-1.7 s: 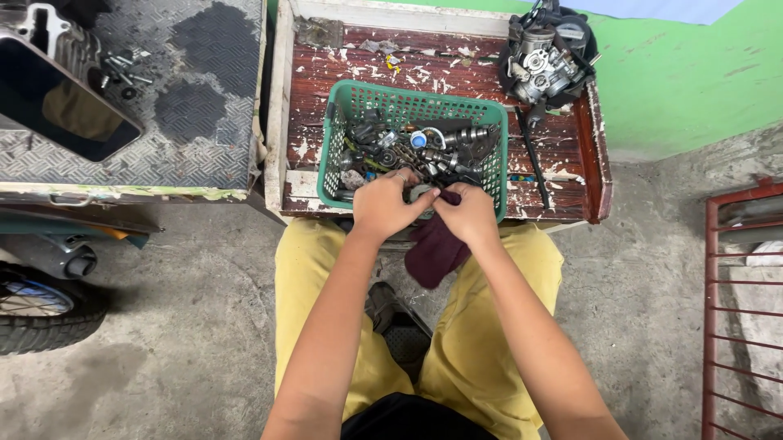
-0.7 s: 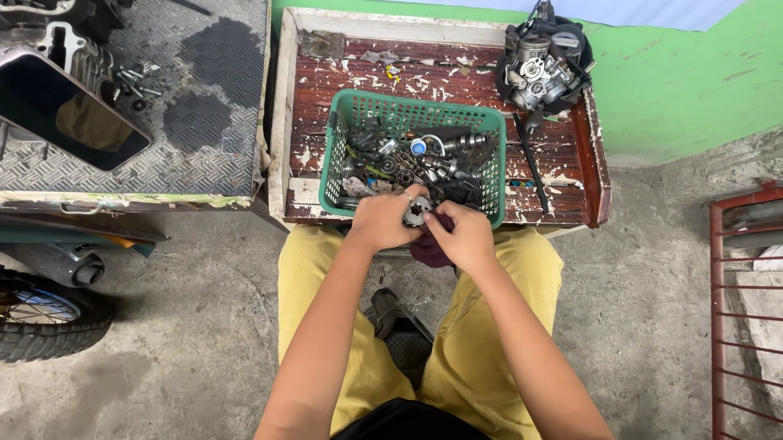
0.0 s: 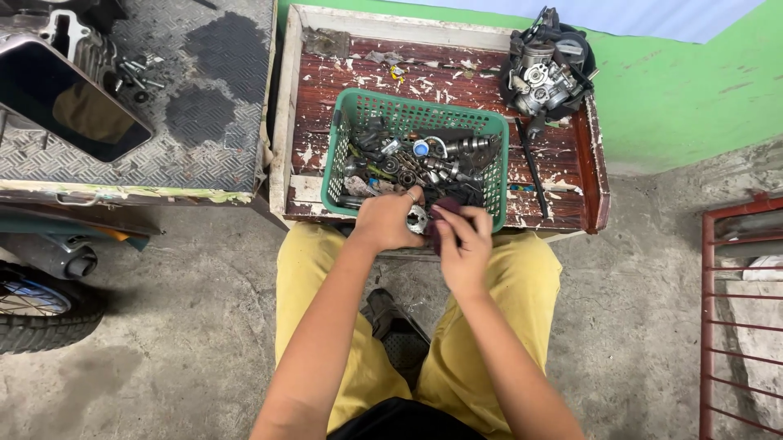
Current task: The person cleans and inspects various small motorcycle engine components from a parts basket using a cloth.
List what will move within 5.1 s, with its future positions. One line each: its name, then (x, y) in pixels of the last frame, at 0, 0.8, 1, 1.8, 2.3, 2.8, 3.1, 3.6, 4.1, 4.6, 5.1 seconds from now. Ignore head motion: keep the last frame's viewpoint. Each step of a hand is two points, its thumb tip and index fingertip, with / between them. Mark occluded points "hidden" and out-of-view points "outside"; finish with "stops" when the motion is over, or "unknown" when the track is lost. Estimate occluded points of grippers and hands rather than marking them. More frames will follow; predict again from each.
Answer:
maroon cloth: (444, 220) (425, 255) (418, 256) (422, 261) (424, 267) (431, 215) (418, 245) (413, 243) (416, 273) (417, 259) (419, 258)
left hand: (421, 244)/(417, 202) (413, 231)/(411, 200) (407, 226)/(409, 199) (401, 223)/(408, 199) (403, 228)/(406, 200) (409, 228)/(405, 197) (409, 225)/(405, 198) (404, 224)/(407, 200) (417, 239)/(407, 203) (417, 240)/(409, 205) (412, 243)/(411, 204)
right hand: (441, 223)/(439, 209) (422, 229)/(423, 211) (423, 212)/(424, 199) (444, 230)/(444, 212) (442, 246)/(439, 227) (413, 234)/(427, 205) (424, 232)/(422, 212) (420, 242)/(421, 220) (425, 240)/(424, 219) (428, 225)/(426, 209) (430, 220)/(427, 201)

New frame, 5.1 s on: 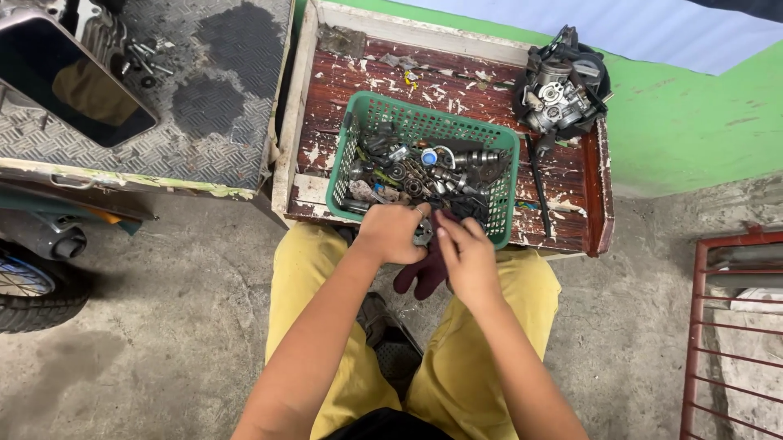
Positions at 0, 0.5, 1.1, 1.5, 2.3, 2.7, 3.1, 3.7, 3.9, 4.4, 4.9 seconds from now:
right hand: (441, 232)/(439, 213) (440, 241)/(438, 221) (432, 254)/(436, 225) (435, 244)/(438, 220) (434, 262)/(433, 239) (434, 259)/(436, 233) (430, 244)/(433, 218) (426, 262)/(429, 235) (446, 248)/(448, 223) (442, 249)/(441, 224) (438, 240)/(440, 212)

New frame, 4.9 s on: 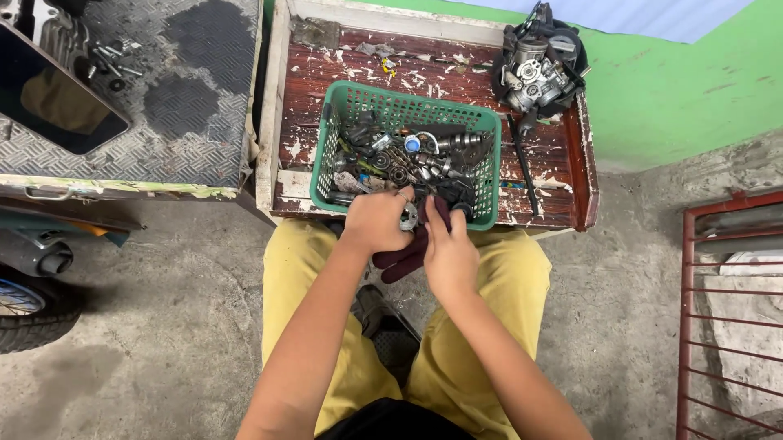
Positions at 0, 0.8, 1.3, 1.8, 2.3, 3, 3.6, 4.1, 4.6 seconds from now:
maroon cloth: (409, 253) (411, 255) (417, 248) (427, 227) (422, 245) (411, 252) (414, 230) (430, 246) (447, 247)
right hand: (428, 228)/(429, 200) (431, 256)/(416, 222) (426, 243)/(417, 214) (422, 244)/(415, 212) (434, 235)/(422, 205) (427, 248)/(418, 222) (411, 223)/(415, 206) (454, 228)/(449, 210) (500, 204)/(480, 195)

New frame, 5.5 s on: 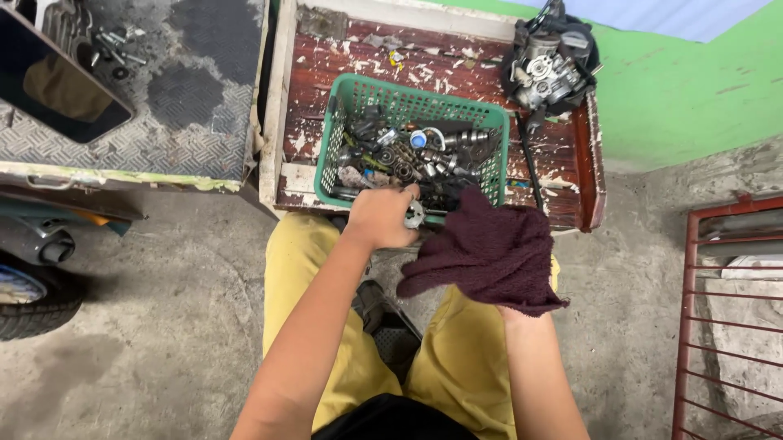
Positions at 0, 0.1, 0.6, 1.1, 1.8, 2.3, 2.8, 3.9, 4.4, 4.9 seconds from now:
maroon cloth: (489, 254) (487, 247) (455, 205) (454, 242) (433, 228) (436, 232) (433, 237) (432, 227) (430, 220) (428, 228)
left hand: (415, 236)/(412, 196) (413, 235)/(412, 198) (407, 238)/(412, 198) (412, 237)/(411, 198) (414, 239)/(410, 193) (416, 238)/(414, 190) (401, 232)/(405, 193) (411, 219)/(404, 195) stops
right hand: (516, 222)/(468, 211) (541, 220)/(498, 204) (424, 225)/(451, 214) (458, 216)/(452, 201) (423, 234)/(433, 230) (424, 243)/(432, 238) (424, 240)/(430, 233) (419, 231)/(425, 232) (420, 247)/(428, 234) (419, 258)/(427, 243)

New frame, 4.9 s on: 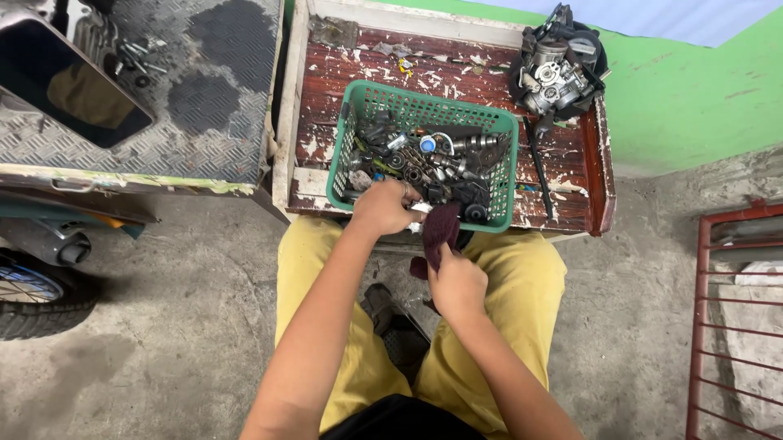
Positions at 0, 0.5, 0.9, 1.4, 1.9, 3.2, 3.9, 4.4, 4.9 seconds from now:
maroon cloth: (439, 232) (440, 227) (440, 224) (442, 216) (442, 220) (451, 216) (473, 229) (454, 240) (451, 247)
right hand: (430, 261)/(438, 247) (433, 250)/(441, 236) (430, 252)/(438, 237) (433, 236)/(439, 227) (431, 246)/(440, 232) (441, 247)/(451, 227) (469, 216)/(473, 230) (435, 220)/(445, 215) (444, 217)/(443, 215)

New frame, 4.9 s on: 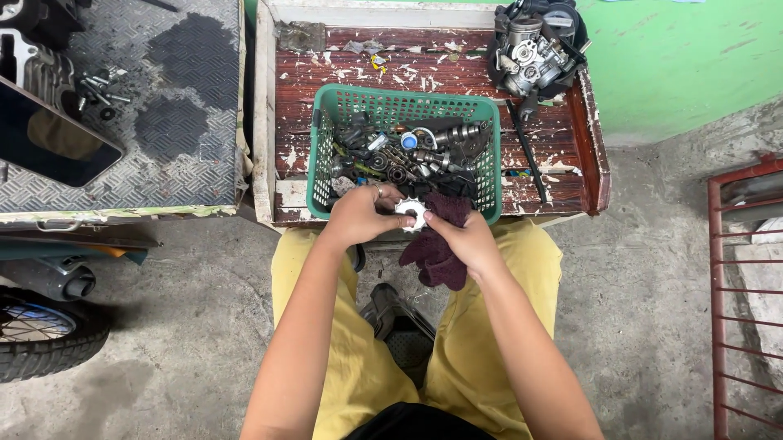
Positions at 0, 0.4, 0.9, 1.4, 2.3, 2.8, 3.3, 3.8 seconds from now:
maroon cloth: (438, 247) (456, 243) (421, 234) (448, 239) (414, 241) (438, 247) (433, 239) (433, 239)
right hand: (427, 217)/(426, 215) (447, 218)/(445, 211) (399, 257)/(411, 252) (437, 260)/(444, 252) (420, 271)/(422, 242) (431, 224)/(435, 239) (412, 218)/(425, 214) (411, 220)/(424, 218)

